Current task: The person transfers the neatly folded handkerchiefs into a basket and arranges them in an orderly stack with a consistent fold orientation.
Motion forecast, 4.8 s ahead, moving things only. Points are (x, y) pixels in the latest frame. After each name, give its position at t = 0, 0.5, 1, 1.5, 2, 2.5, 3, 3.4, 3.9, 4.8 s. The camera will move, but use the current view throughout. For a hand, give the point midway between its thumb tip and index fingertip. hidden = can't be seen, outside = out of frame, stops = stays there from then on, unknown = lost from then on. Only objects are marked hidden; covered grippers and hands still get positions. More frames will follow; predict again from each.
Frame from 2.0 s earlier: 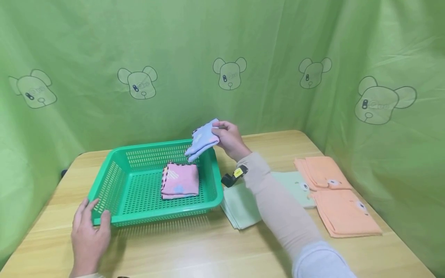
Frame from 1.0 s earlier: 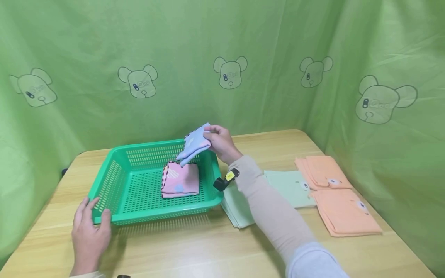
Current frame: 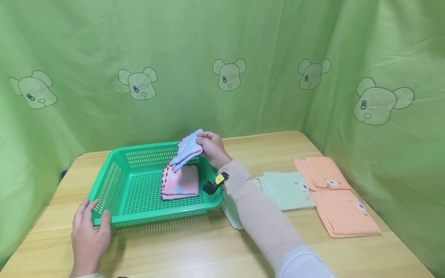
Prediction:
light blue handkerchief with flower print: (188, 149) (182, 153) (178, 159) (174, 164) (173, 171) (176, 174) (177, 175) stops
right hand: (206, 137) (202, 141) (197, 148) (192, 155) (192, 162) (197, 164) (199, 164) (199, 164) (200, 161) (193, 161)

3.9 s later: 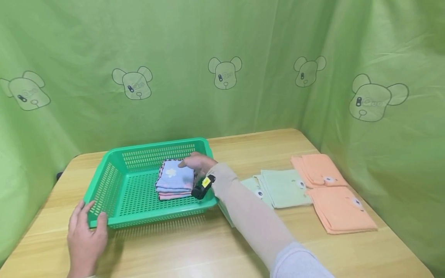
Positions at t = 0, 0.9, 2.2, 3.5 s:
right hand: (197, 161) (190, 160) (211, 139) (251, 135)

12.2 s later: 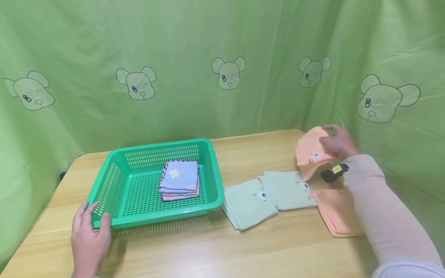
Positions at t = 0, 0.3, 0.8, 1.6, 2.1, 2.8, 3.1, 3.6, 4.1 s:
orange handkerchief with bear face: (314, 151) (311, 147) (305, 145) (294, 143) (284, 143) (269, 143) (263, 142) (256, 139) (248, 137)
right hand: (330, 133) (327, 133) (321, 131) (309, 131) (299, 130) (285, 130) (279, 129) (272, 126) (265, 123)

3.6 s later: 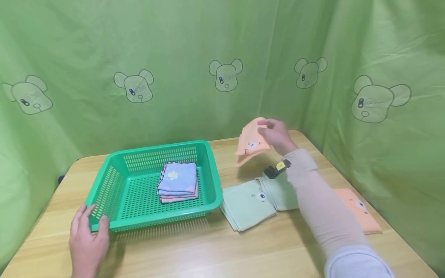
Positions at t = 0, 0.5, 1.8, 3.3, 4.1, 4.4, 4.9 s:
orange handkerchief with bear face: (253, 140) (245, 138) (226, 131) (195, 144) (183, 150) (176, 155) (170, 170)
right hand: (269, 127) (262, 124) (244, 118) (213, 132) (202, 141) (195, 145) (190, 158)

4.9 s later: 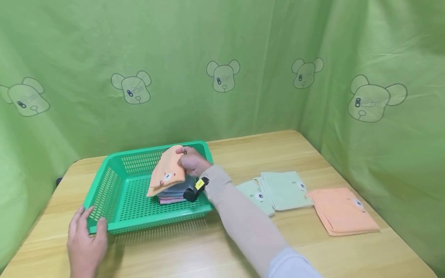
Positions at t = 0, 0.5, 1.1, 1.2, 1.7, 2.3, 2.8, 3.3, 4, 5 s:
orange handkerchief with bear face: (168, 171) (173, 173) (175, 174) stops
right hand: (189, 159) (196, 163) (200, 161) (201, 160) (200, 159) (200, 158) (199, 153) (212, 143) (252, 146) (304, 169)

